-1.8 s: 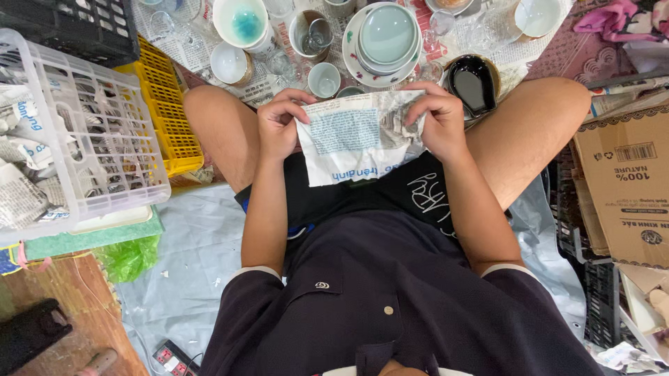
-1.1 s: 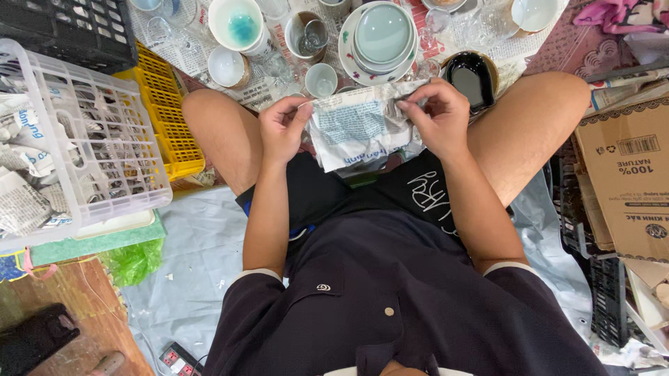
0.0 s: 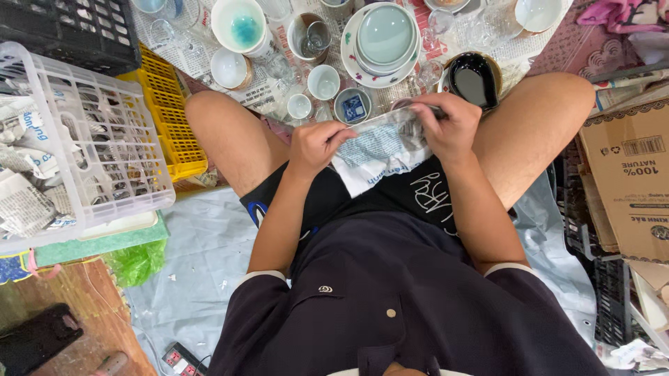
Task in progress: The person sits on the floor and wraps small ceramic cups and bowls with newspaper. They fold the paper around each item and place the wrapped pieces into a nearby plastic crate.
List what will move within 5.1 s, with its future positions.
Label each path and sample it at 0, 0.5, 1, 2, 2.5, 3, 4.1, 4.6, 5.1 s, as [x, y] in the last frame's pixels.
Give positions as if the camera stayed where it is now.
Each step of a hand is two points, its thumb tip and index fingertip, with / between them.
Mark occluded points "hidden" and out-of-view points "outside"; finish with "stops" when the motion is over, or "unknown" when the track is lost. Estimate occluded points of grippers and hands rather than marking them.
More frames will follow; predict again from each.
small white newspaper piece with blue print: [380, 149] [370, 160] [364, 142] [371, 137] [359, 147] [366, 150] [364, 119] [366, 124] [369, 135]
left hand: [355, 134]/[346, 131] [365, 154]/[363, 141] [345, 132]/[340, 125] [325, 134]/[333, 137] [326, 140]/[326, 137] [355, 134]/[351, 127] [353, 134]/[353, 124] [342, 127]/[343, 117] [332, 132]/[347, 131]
right hand: [415, 103]/[418, 100] [375, 159]/[381, 127] [388, 133]/[398, 105] [398, 120]/[392, 122] [384, 132]/[385, 125] [380, 128]/[382, 125] [375, 142]/[378, 105] [387, 118]/[387, 106] [396, 115]/[386, 116]

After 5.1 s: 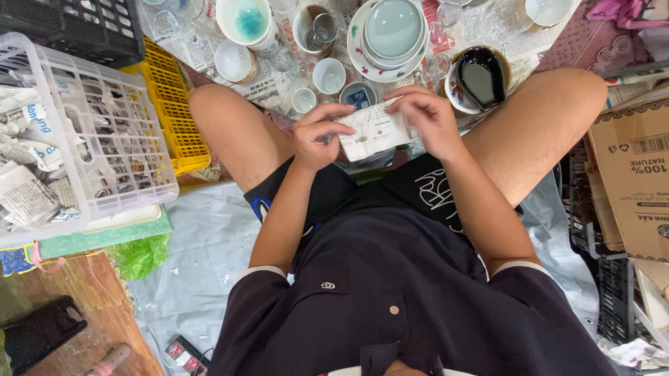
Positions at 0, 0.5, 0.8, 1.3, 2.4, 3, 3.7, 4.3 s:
small white newspaper piece with blue print: [374, 131] [379, 140] [378, 135] [368, 132] [371, 128] [369, 123] [364, 130] [84, 176]
left hand: [337, 128]/[352, 126] [362, 135]/[357, 130] [363, 129]/[360, 121] [359, 127]/[357, 121] [360, 129]/[361, 116] [356, 124]/[363, 116] [352, 133]/[357, 118] [74, 200]/[58, 199]
right hand: [402, 111]/[392, 112] [385, 130]/[392, 105] [392, 121]/[394, 113] [381, 131]/[384, 118] [381, 126]/[388, 99] [389, 127]/[379, 112] [378, 133]/[370, 121] [305, 222]/[276, 203]

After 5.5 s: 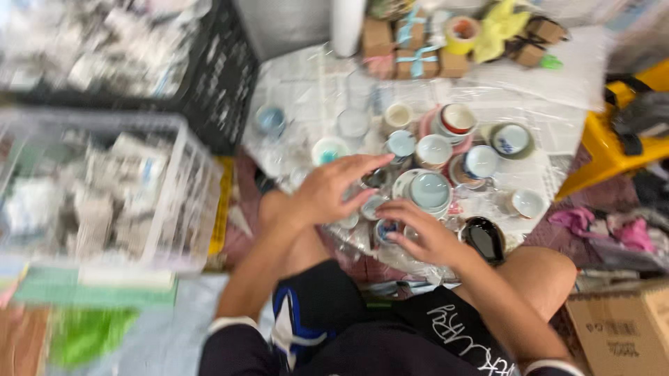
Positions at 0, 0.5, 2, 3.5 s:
large newspaper sheet with colour photos: [389, 6] [389, 6] hidden [375, 290]
left hand: [371, 192]/[387, 155] [406, 138]/[409, 106] [399, 160]/[401, 131] [336, 273]/[368, 268]
right hand: [389, 237]/[377, 216] [424, 72]/[418, 55] unknown

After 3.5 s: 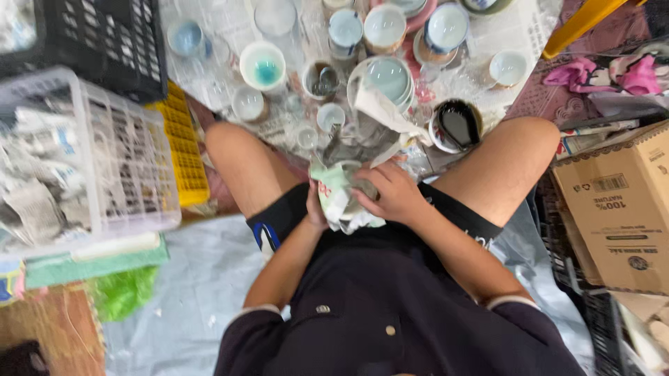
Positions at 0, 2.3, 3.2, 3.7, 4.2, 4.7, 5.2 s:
large newspaper sheet with colour photos: [350, 186] [369, 186] [341, 160] [355, 182] [360, 149] [342, 176] [281, 199]
left hand: [309, 180]/[342, 168] [355, 156]/[357, 151] [308, 163]/[296, 136] [326, 152]/[312, 123] [308, 138]/[306, 139] [319, 184]/[309, 178] [235, 223]/[224, 216]
right hand: [355, 193]/[358, 177] outside [399, 134]/[395, 129] [413, 126]/[410, 119] [429, 117]/[427, 112] [394, 152]/[390, 124] [321, 157]/[319, 140]

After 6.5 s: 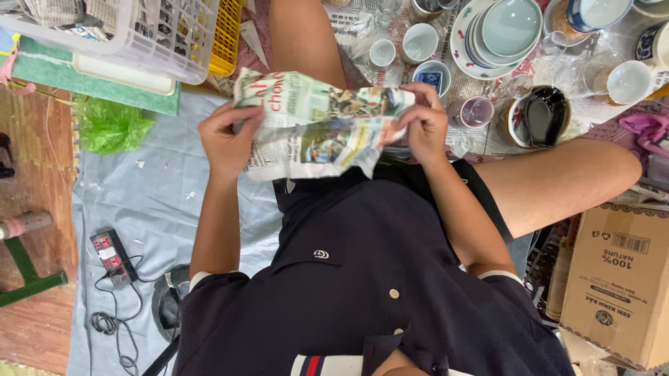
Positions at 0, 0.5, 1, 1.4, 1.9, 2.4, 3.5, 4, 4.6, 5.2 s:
large newspaper sheet with colour photos: [322, 125] [325, 117] [315, 114] [300, 130] [335, 150] [373, 131] [408, 143] [426, 102] [404, 109] [413, 79]
left hand: [260, 116]/[258, 106] [268, 118]/[259, 106] [251, 114]/[242, 106] [254, 105]/[210, 71] [329, 126]/[331, 119] [301, 86]/[287, 81] [383, 110]/[378, 97] [395, 98]/[392, 84] [378, 99]/[370, 104] [394, 130]/[401, 110]
right hand: [400, 113]/[397, 123] [373, 124]/[401, 86] [376, 122]/[375, 110] [366, 145]/[372, 118] [384, 114]/[397, 90] [460, 95]/[462, 95] [494, 115]/[497, 119] [445, 128]/[464, 100] [441, 140]/[461, 102] [467, 151]/[449, 103]

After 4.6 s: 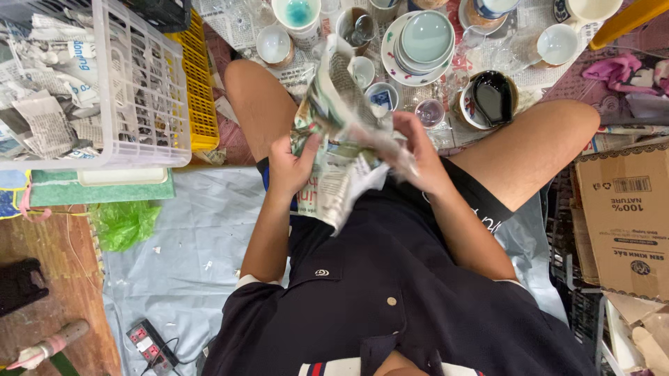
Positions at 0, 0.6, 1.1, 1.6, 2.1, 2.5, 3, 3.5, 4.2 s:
large newspaper sheet with colour photos: [345, 136] [339, 111] [354, 121] [353, 132] [369, 137] [367, 160] [357, 129] [331, 133] [340, 146]
left hand: [318, 136]/[315, 140] [338, 157]/[336, 140] [369, 170]/[360, 157] [386, 165]/[392, 135] [351, 166]/[355, 151] [342, 179]/[346, 144] [320, 141]/[319, 123] [304, 134]/[295, 121] [354, 182]/[326, 117]
right hand: [385, 152]/[393, 114] [402, 156]/[382, 119] [373, 232]/[394, 143] [349, 214]/[401, 139] [401, 171]/[412, 138] [391, 153]/[398, 105] [384, 167]/[375, 133] [376, 150]/[375, 133] [370, 172]/[368, 160]

